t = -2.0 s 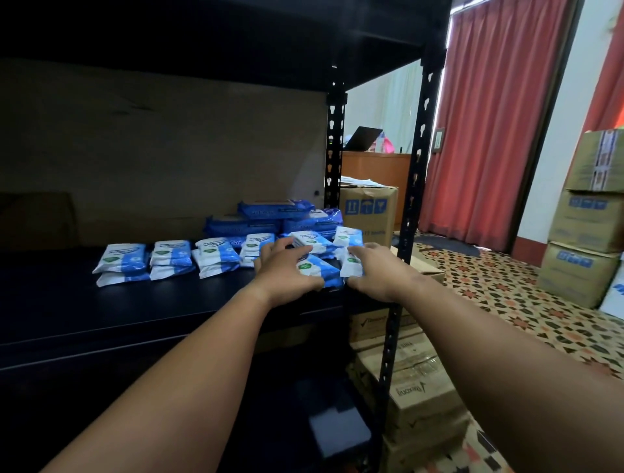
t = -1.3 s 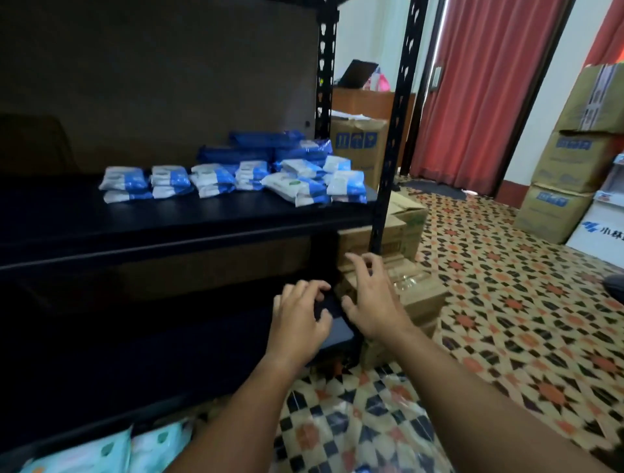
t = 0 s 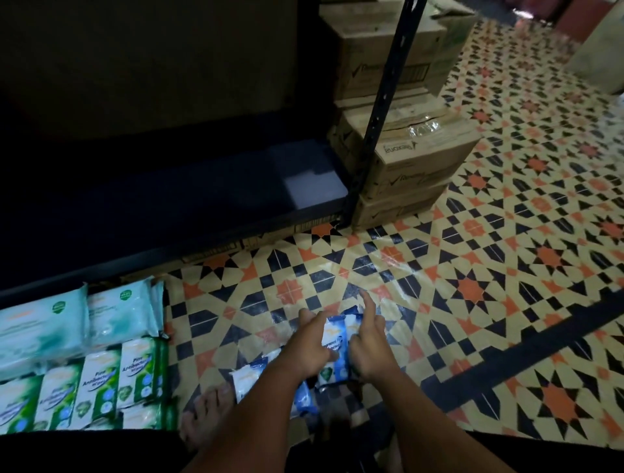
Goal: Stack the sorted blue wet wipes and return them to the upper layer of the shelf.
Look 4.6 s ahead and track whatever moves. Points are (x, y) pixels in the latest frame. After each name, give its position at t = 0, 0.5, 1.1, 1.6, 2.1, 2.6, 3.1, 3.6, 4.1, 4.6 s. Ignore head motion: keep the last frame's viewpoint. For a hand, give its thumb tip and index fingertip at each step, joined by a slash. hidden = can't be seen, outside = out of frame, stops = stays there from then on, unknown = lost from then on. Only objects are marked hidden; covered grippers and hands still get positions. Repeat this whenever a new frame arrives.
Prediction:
blue and white wipe pack stack: (332, 349) (293, 271) outside outside outside outside outside outside stops
blue and white wipe pack stack: (353, 336) (331, 280) (169, 27) outside outside outside outside outside stops
blue and white wipe pack stack: (248, 378) (248, 378) hidden hidden hidden hidden hidden hidden (260, 398) (258, 389)
blue and white wipe pack stack: (300, 398) (300, 398) (300, 398) (300, 398) (300, 398) (300, 398) (300, 398) (300, 398) (283, 396) (280, 373)
left hand: (338, 354)/(334, 312) (301, 268)/(289, 225) outside outside outside outside outside (127, 161)/(85, 102) (245, 391)/(225, 368) (253, 388)/(219, 369)
right hand: (361, 337)/(362, 287) (341, 265)/(344, 208) outside outside outside outside outside (175, 123)/(176, 52) (287, 367)/(293, 345) (286, 382)/(297, 339)

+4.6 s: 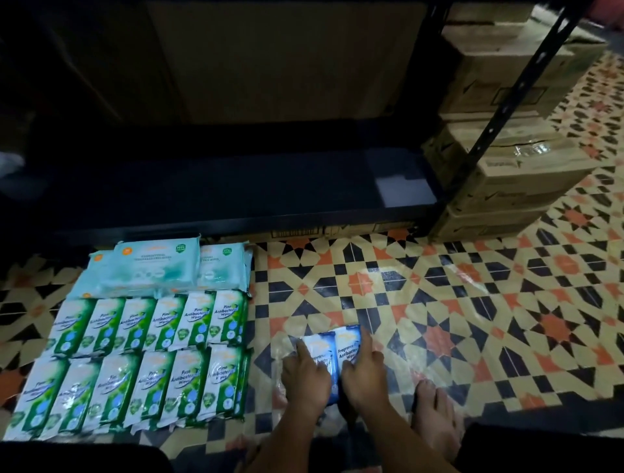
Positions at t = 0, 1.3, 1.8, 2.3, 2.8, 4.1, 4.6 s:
blue and white wipe pack stack: (320, 363) outside outside outside outside outside outside
blue and white wipe pack stack: (348, 351) outside outside outside outside outside outside
left hand: (317, 360)/(289, 335) outside outside outside outside outside outside
right hand: (351, 362)/(365, 327) outside outside outside outside outside outside

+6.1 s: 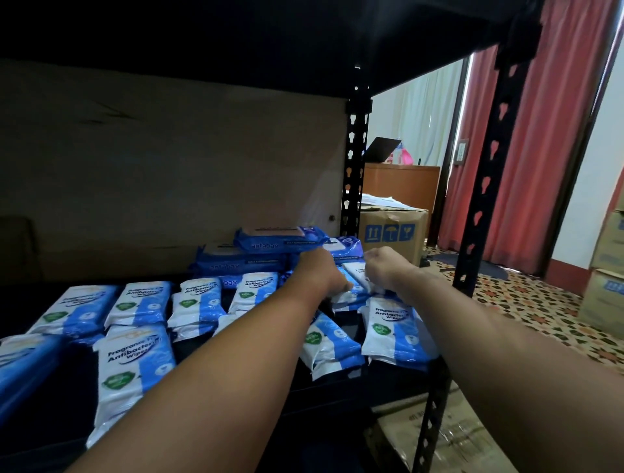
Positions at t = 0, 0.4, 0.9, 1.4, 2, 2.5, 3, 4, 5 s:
blue and white wipe pack stack: (329, 344) (329, 344) (339, 341) (351, 333) (361, 338) (370, 336) (376, 324) (385, 339) (363, 330)
blue and white wipe pack stack: (395, 333) (395, 333) (379, 316) (377, 313) (394, 321) (401, 319) (406, 320) (407, 330) (411, 316)
blue and white wipe pack stack: (348, 290) (332, 282) stops
left hand: (354, 281)/(325, 269) (335, 284)/(313, 287) (316, 320)/(308, 319) (346, 314)/(313, 331) (350, 313)/(328, 339) (388, 378)/(330, 280) (395, 366)/(329, 274) (352, 300)/(317, 276) (192, 278)/(186, 289)
right hand: (371, 273)/(365, 266) (352, 305)/(386, 271) (367, 339)/(397, 303) (377, 323)/(392, 309) (376, 321)/(392, 292) (390, 276)/(392, 280) (380, 281)/(377, 283) (374, 287)/(364, 280) (231, 289)/(263, 275)

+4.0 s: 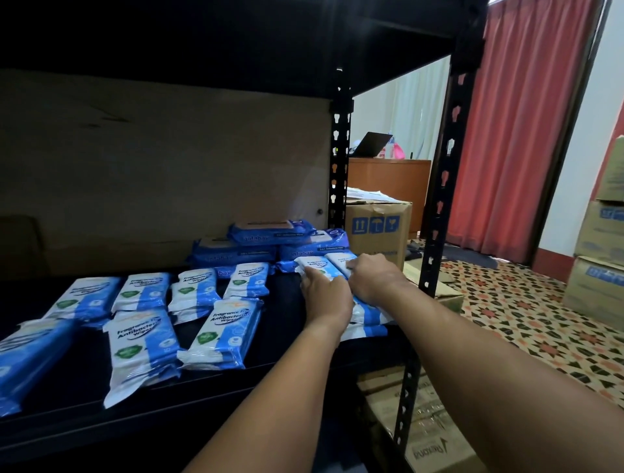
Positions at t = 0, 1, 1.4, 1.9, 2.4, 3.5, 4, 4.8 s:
blue and white wipe pack stack: (363, 316) (345, 309) stops
blue and white wipe pack stack: (384, 310) (387, 297) stops
blue and white wipe pack stack: (141, 351) (141, 351) (141, 351) (141, 351) (141, 351) (141, 351) (154, 366) (242, 335)
blue and white wipe pack stack: (222, 334) (222, 334) (222, 334) (222, 334) (222, 334) (222, 334) (228, 359) (295, 323)
blue and white wipe pack stack: (194, 295) (200, 296) (211, 293) (255, 285) (255, 283) (248, 275) stops
blue and white wipe pack stack: (247, 280) (240, 279) (236, 279) (279, 285) (285, 281) hidden (284, 271) (284, 271)
left hand: (335, 284)/(304, 264) (190, 267)/(185, 276) (204, 269)/(199, 269) (244, 277)/(236, 278) (239, 301)/(244, 286) (164, 288)/(153, 295) (194, 316)/(160, 331) (258, 331)/(241, 298)
right hand: (356, 273)/(348, 268) (226, 277)/(255, 265) (228, 285)/(244, 272) (273, 281)/(281, 282) (293, 306)/(287, 273) (205, 288)/(246, 287) (208, 332)/(240, 302) (293, 356)/(288, 298)

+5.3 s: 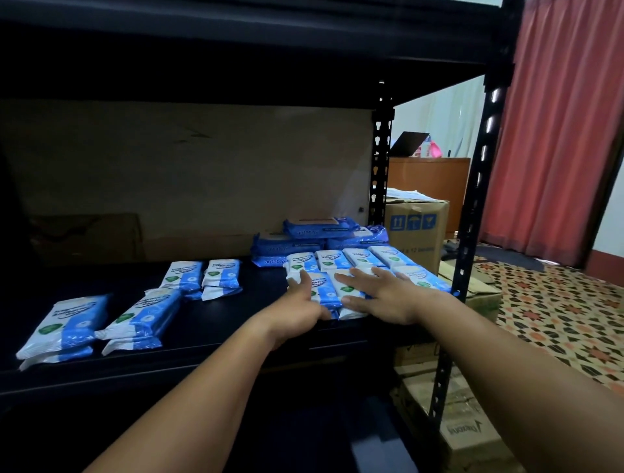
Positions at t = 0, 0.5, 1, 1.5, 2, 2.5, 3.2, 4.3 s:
blue and white wipe pack stack: (323, 293) (318, 297) (322, 298) (326, 301) (309, 299) stops
blue and white wipe pack stack: (181, 277) (181, 277) (181, 277) (181, 277) (181, 277) (189, 279) (237, 280) (245, 274)
blue and white wipe pack stack: (221, 278) (221, 278) (221, 278) (221, 278) (221, 278) (218, 278) (260, 279) (267, 273)
left hand: (335, 313)/(301, 269) (314, 260)/(283, 255) (323, 268)/(296, 260) (326, 276)/(296, 262) (297, 272)/(274, 259) (172, 261)/(175, 261) (232, 276)/(222, 282) (249, 284)/(243, 261)
right hand: (341, 299)/(337, 274) (347, 263)/(359, 253) (353, 254)/(373, 244) (361, 258)/(379, 264) (328, 260)/(337, 261) (221, 294)/(214, 263) (263, 285)/(258, 269) (273, 277)/(275, 274)

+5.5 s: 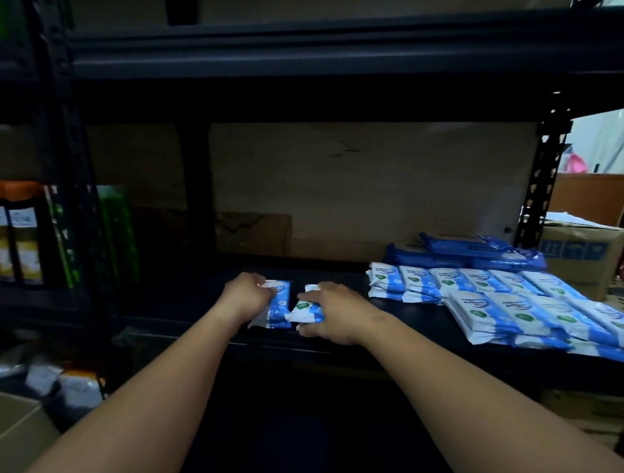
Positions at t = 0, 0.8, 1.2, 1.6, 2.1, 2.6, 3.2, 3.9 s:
blue and white wipe pack stack: (274, 303) (387, 316) (393, 313) (389, 309) (397, 309) (397, 309) (390, 310) (384, 314)
blue and white wipe pack stack: (307, 306) (419, 316) (427, 310) (424, 309) (429, 309) (433, 313) stops
left hand: (274, 290)/(263, 282) (386, 298)/(378, 294) (407, 350)/(403, 302) (397, 335)/(399, 298) (418, 317)/(411, 300) (413, 285)/(390, 273) (408, 291)/(374, 271) (412, 282)/(396, 273)
right hand: (299, 332)/(298, 292) (421, 341)/(425, 297) (425, 330)/(428, 297) (423, 327)/(431, 294) (429, 328)/(426, 289) (441, 310)/(433, 287) (522, 282)/(521, 272) (521, 280)/(527, 279)

